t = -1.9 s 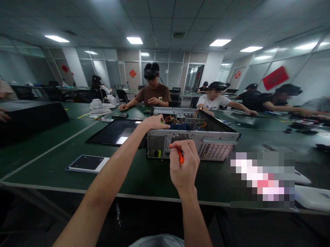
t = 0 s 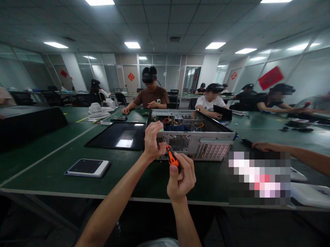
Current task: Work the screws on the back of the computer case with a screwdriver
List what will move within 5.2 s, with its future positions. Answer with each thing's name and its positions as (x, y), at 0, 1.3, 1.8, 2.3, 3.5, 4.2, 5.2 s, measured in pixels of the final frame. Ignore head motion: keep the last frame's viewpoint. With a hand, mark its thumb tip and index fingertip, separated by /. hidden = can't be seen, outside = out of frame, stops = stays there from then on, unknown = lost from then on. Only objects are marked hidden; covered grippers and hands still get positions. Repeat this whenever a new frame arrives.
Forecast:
orange and black screwdriver: (171, 154) (166, 155) (165, 156) (165, 160) (164, 157) (165, 156) (167, 157)
left hand: (164, 140)/(164, 127) (166, 138)/(174, 132) stops
right hand: (172, 165)/(174, 155) (165, 164)/(170, 158) (168, 164)/(166, 156) (170, 163)/(161, 159) (168, 166)/(165, 156) (162, 167)/(166, 154) (173, 167)/(164, 161)

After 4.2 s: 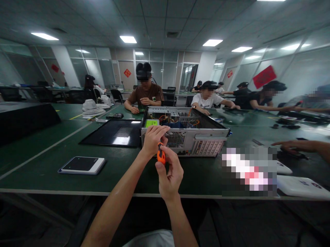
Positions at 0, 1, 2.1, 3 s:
right hand: (158, 162)/(161, 150) (168, 162)/(160, 157) (166, 162)/(161, 151) (158, 163)/(164, 155)

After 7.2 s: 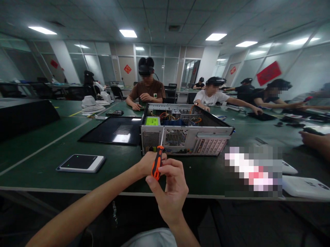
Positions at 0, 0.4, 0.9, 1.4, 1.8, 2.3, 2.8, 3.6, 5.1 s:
orange and black screwdriver: (159, 154) (142, 174) (138, 172) stops
left hand: (167, 165)/(163, 163) (141, 155)/(139, 155) (140, 157)/(142, 157) (140, 158)/(142, 159) (140, 157)/(141, 158) (144, 154)/(154, 149) (149, 152)/(160, 145) stops
right hand: (150, 176)/(158, 171) (135, 190)/(139, 186) (132, 186)/(134, 183) (127, 190)/(129, 183) (129, 190)/(128, 182) (135, 188)/(129, 183) (131, 187)/(128, 176) (132, 186)/(133, 169) (128, 191)/(127, 178)

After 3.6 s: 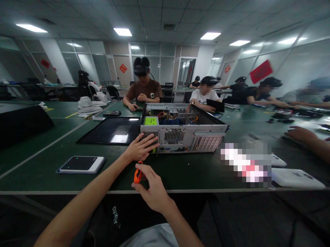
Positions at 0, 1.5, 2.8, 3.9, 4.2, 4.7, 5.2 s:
orange and black screwdriver: (139, 169) (137, 170) (141, 168) (140, 169) (141, 169) (172, 163) (182, 162)
right hand: (133, 184)/(134, 168) (130, 189)/(128, 177) (140, 182)/(135, 173) (132, 184)/(135, 171) (137, 184)/(135, 174) (187, 163)/(179, 161) (199, 158)/(193, 157)

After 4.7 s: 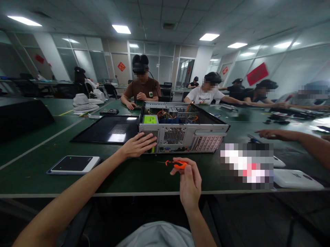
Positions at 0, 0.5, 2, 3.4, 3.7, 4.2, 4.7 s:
orange and black screwdriver: (172, 164) (183, 163) (191, 180) (187, 161) (187, 159) stops
left hand: (145, 148)/(156, 144) (143, 148)/(153, 145) (147, 162)/(149, 160) (164, 162)/(165, 161) (163, 155)/(167, 151) (163, 150)/(164, 144) (163, 152)/(163, 144)
right hand: (189, 164)/(180, 161) (200, 158)/(193, 158) (196, 157)/(191, 158) (205, 160)/(200, 159) stops

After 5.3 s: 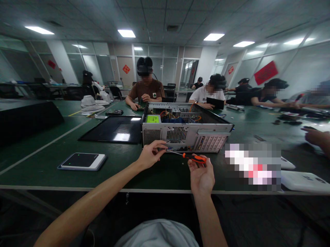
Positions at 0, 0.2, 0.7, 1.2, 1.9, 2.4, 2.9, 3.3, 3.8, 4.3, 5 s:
orange and black screwdriver: (188, 156) (188, 156) (187, 155) (187, 155) (177, 153) (165, 150) (164, 149) (165, 149) (166, 148) (163, 145) (159, 145)
left hand: (166, 151)/(166, 143) (165, 151)/(165, 143) (165, 150)/(165, 143) (164, 149)/(164, 142) (160, 139)/(165, 137) (160, 131)/(156, 116) (161, 130)/(152, 114) (160, 130)/(154, 115) (154, 134)/(159, 126) (161, 112)/(160, 109) (163, 121)/(158, 116)
right hand: (208, 157)/(202, 158) (208, 157)/(202, 158) (206, 157)/(200, 157) (208, 156)/(200, 156) (185, 160)/(188, 159) (160, 162)/(170, 157) (157, 161)/(168, 157) (158, 160)/(169, 157) (160, 157)/(164, 149) (158, 157)/(164, 147) (157, 157)/(161, 144)

